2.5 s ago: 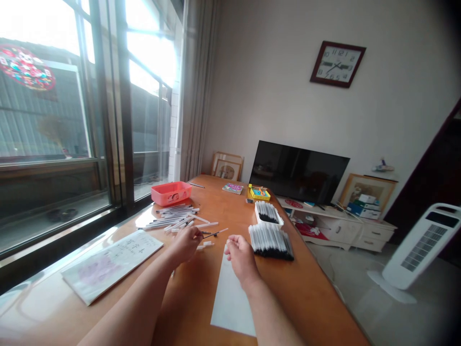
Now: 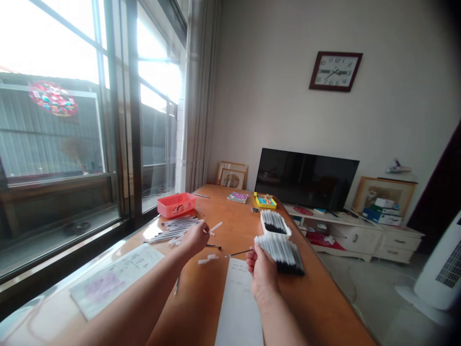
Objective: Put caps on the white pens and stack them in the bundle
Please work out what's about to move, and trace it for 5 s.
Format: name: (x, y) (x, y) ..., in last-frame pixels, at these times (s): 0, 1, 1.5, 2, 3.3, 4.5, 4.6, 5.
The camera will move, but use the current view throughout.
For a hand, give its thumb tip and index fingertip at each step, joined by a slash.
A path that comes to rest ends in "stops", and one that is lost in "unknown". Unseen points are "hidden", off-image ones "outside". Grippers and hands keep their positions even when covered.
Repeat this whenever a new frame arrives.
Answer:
translucent white pen barrel: (214, 229) (219, 246) (222, 255) (228, 255) (234, 241) (240, 236) (241, 236) (224, 248)
thin black ink refill: (241, 253) (244, 242) (242, 247) (235, 250) hidden hidden hidden hidden
left hand: (209, 234)/(208, 233) (225, 253)/(226, 250) (228, 260)/(227, 265) (230, 259)/(228, 266) (193, 242)/(191, 243) (227, 267)/(228, 274) (227, 267)/(228, 275) (216, 240)/(214, 240)
right hand: (255, 243)/(250, 249) (266, 236)/(260, 240) (261, 236)/(255, 240) (242, 241)/(236, 246) (234, 250)/(232, 257) (240, 245)/(237, 252) (240, 245)/(237, 252) (227, 257)/(226, 255)

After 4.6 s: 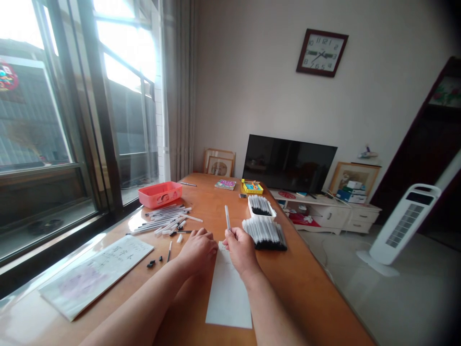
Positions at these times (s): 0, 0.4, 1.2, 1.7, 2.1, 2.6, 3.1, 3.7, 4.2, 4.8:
translucent white pen barrel: (228, 221) (212, 233) (207, 232) (210, 231) (208, 232) (207, 234) stops
left hand: (215, 251)/(216, 257) (204, 226)/(202, 227) (196, 223)/(196, 220) (193, 223)/(194, 217) (194, 222)/(194, 221) (195, 221)/(196, 222) (196, 222)/(197, 223) (198, 223)/(198, 223) (195, 218)/(194, 226) (196, 221)/(198, 221)
right hand: (227, 229)/(225, 236) (215, 241)/(214, 240) (214, 240)/(213, 242) (216, 238)/(214, 240) (215, 238)/(213, 240) (213, 240)/(212, 242) (213, 241)/(212, 244) (214, 239)/(212, 247) (213, 236)/(210, 246) (214, 234)/(209, 247)

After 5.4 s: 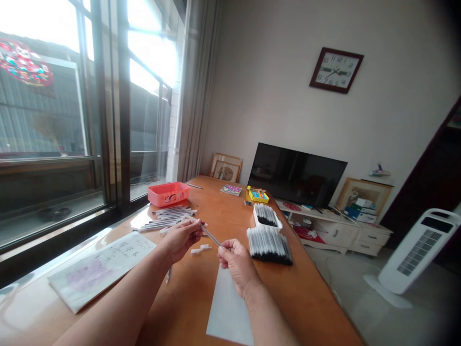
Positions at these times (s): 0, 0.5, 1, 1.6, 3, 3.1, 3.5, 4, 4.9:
translucent white pen barrel: (214, 239) (217, 240) (217, 240) (213, 243) (233, 238) (233, 238) (234, 238) (233, 239) (230, 240)
small black pen tip: (202, 227) (204, 229) (203, 229) (207, 231) (251, 232) (251, 232) (251, 231) hidden hidden
left hand: (202, 222)/(203, 224) (204, 221)/(202, 227) (203, 221)/(203, 226) (208, 224)/(209, 228) (217, 247)/(214, 249) (217, 247)/(215, 249) (218, 248)/(216, 250) (219, 241)/(217, 247) (219, 242)/(215, 250)
right hand: (219, 244)/(223, 248) (227, 237)/(224, 251) (231, 234)/(223, 249) (217, 245)/(215, 253) (234, 236)/(235, 237) (233, 236)/(233, 238) (233, 236)/(234, 238) (236, 232)/(232, 237) (232, 234)/(230, 238)

